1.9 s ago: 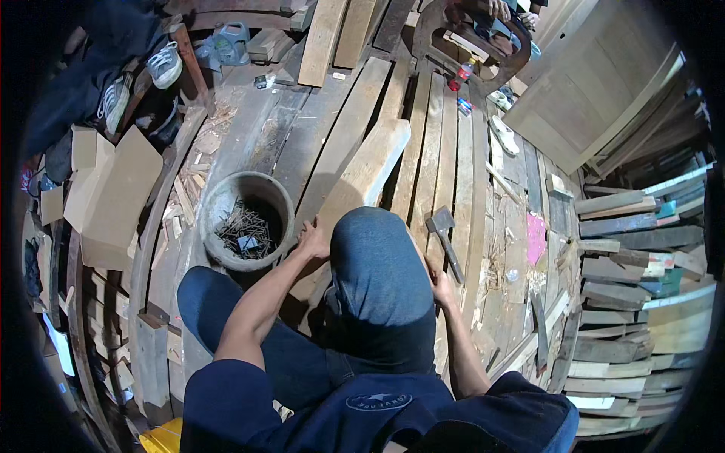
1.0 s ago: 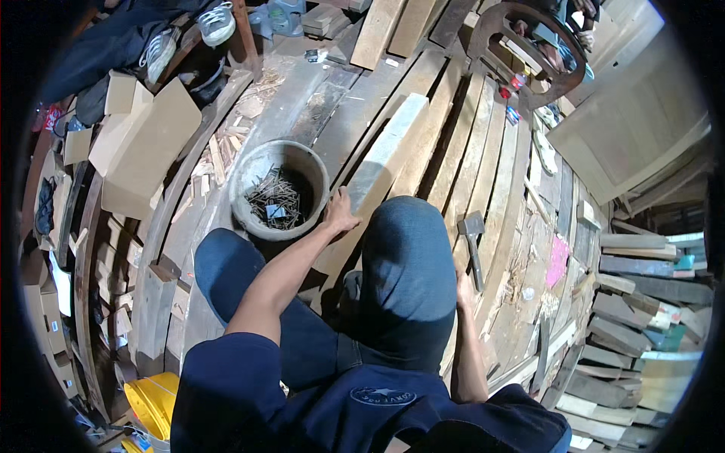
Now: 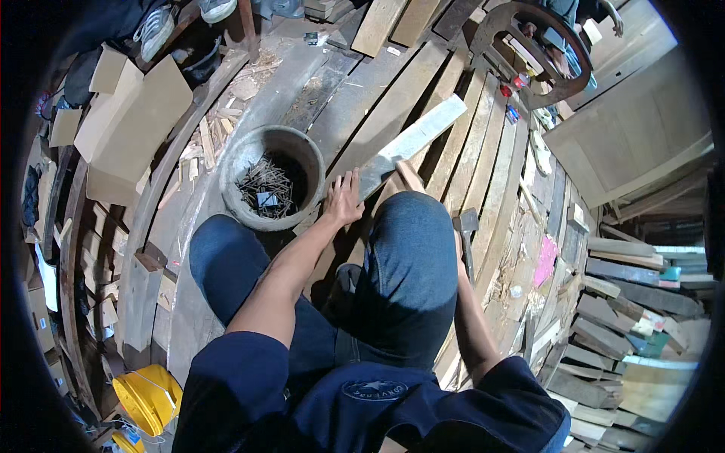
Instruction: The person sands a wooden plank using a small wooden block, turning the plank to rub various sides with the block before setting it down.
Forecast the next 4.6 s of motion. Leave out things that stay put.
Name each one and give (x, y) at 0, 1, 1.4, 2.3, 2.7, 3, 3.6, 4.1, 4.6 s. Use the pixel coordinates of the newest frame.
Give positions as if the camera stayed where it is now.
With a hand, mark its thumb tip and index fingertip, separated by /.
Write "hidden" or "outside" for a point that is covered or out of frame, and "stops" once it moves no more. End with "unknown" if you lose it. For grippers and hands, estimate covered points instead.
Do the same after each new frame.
wooden plank with whitish painted edge: (382, 165) (387, 168) (385, 168) (427, 185) (425, 188) (408, 186) (428, 186) (428, 194) (421, 188)
small wooden sanding block: (412, 181) (457, 120) (440, 136) (477, 204) (467, 208) (450, 198) (456, 199) (462, 213) (458, 197)
left hand: (360, 203)/(352, 168) (373, 203)/(365, 166) (365, 207)/(357, 169) (411, 202)/(408, 179) (401, 198)/(400, 176) (391, 197)/(387, 171) (404, 210)/(404, 181) (405, 219)/(407, 188) (395, 210)/(396, 174)
right hand: (429, 223)/(438, 214) (459, 139)/(470, 137) (442, 163)/(454, 159) (468, 226)/(470, 225) (463, 234)/(474, 235) (454, 223)/(468, 211) (449, 224)/(463, 223) (461, 233)/(473, 232) (463, 219)/(474, 218)

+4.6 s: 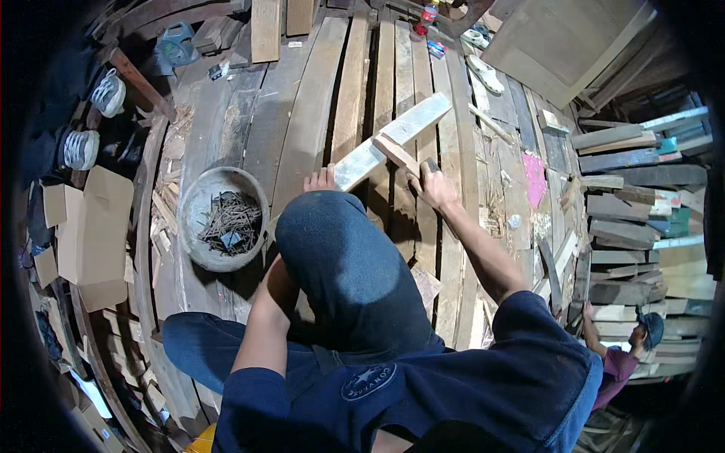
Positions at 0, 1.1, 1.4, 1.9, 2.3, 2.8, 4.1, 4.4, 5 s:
small wooden sanding block: (399, 156) (413, 143) (441, 116) (440, 120) (440, 129) (446, 130) (421, 117) (383, 138) (461, 182)
left hand: (343, 197)/(328, 164) (336, 205)/(323, 169) (342, 201)/(330, 165) (339, 203)/(327, 166) (335, 205)/(324, 168) (336, 205)/(324, 169) (345, 196)/(331, 164) (339, 188)/(329, 168) (339, 183)/(331, 164)
right hand: (413, 176)/(425, 169) (414, 158)/(428, 159) (436, 130)/(451, 134) (435, 139)/(450, 146) (433, 146)/(446, 152) (440, 143)/(453, 152) (437, 133)/(443, 133) (398, 152)/(409, 149) (459, 196)/(475, 204)

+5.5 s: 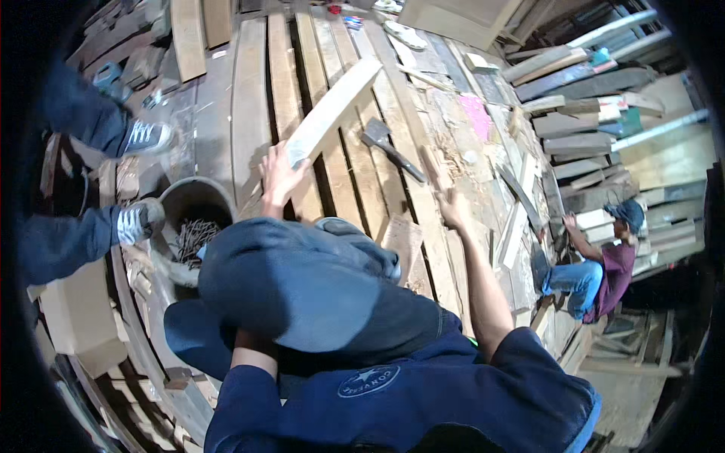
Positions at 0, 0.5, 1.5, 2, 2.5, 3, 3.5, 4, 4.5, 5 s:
wooden plank with whitish painted edge: (312, 134) (309, 144) (319, 129) (329, 130) (342, 119) (320, 124) (304, 125) (313, 127) (320, 128) (324, 128)
small wooden sanding block: (433, 170) (403, 164) (393, 76) (406, 81) (402, 104) (389, 103) (344, 114) (370, 104) (402, 83) (405, 86)
left hand: (306, 161)/(283, 142) (313, 174)/(286, 145) (302, 167)/(287, 138) (315, 164)/(299, 134) (327, 184)/(308, 155) (312, 152)/(290, 129) (293, 158)/(274, 134) (297, 160)/(280, 135) (308, 160)/(291, 132) (312, 159)/(295, 132)
right hand: (436, 191)/(446, 196) (412, 184)/(421, 183) (400, 92)/(399, 73) (410, 102)/(413, 81) (407, 123)/(407, 104) (396, 117)/(407, 97) (365, 130)/(375, 122) (382, 124)/(390, 114) (404, 100)/(414, 102) (404, 100)/(414, 103)

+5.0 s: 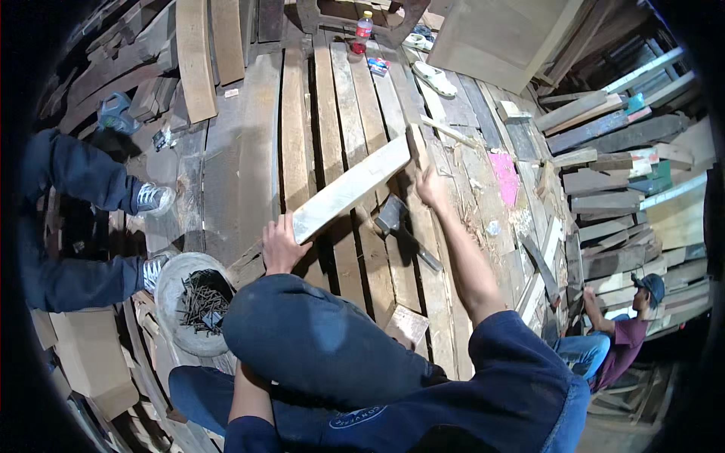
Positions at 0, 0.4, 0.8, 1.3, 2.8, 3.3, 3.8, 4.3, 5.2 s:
small wooden sanding block: (418, 152) (444, 151) (433, 154) (433, 149) (433, 187) (417, 163) (380, 167) (388, 181) (389, 180)
right hand: (416, 170)/(427, 172) (448, 155)/(447, 171) (436, 155)/(441, 167) (432, 149)/(438, 161) (430, 200)/(433, 210) (415, 180)/(428, 178) (385, 191)/(401, 184) (408, 189)/(418, 187) (423, 144)/(424, 147)

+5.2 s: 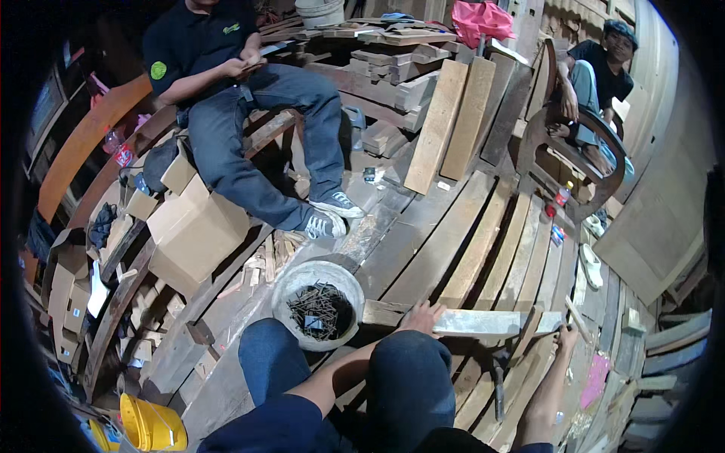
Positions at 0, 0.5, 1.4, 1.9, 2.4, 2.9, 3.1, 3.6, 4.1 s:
small wooden sanding block: (527, 333) (527, 333) (527, 333) (527, 333) (529, 325) (574, 325) (571, 326) (573, 345) (571, 354)
left hand: (441, 334)/(444, 305) (447, 334)/(452, 306) (432, 335)/(441, 306) (424, 336)/(435, 306) (421, 335)/(433, 305) (420, 334)/(434, 303) (423, 334)/(434, 305) stops
right hand: (562, 323)/(561, 326) (569, 329)/(569, 330) (561, 330)/(560, 331) (560, 337)/(558, 336) (508, 355)/(520, 348) (569, 342)/(567, 338) (566, 337)/(564, 333) (574, 363)/(569, 365) (570, 373)/(566, 372)

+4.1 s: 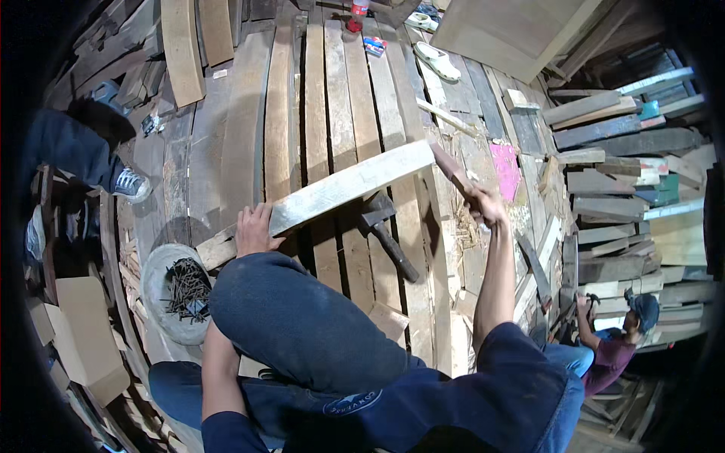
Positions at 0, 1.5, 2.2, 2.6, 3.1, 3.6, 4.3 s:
small wooden sanding block: (453, 172) (453, 175) (454, 173) (463, 202) (367, 198) (428, 173) (404, 175)
left hand: (279, 239)/(269, 207) (283, 239)/(272, 201) (282, 236)/(275, 201) (287, 238)/(276, 201) (286, 234)/(267, 200) (298, 229)/(277, 202) (290, 230)/(269, 202)
right hand: (467, 186)/(462, 185) (459, 190)/(454, 190) (459, 179)/(456, 182) (477, 222)/(469, 222) (394, 215)/(406, 198) (431, 193)/(445, 192) (414, 199)/(428, 194)

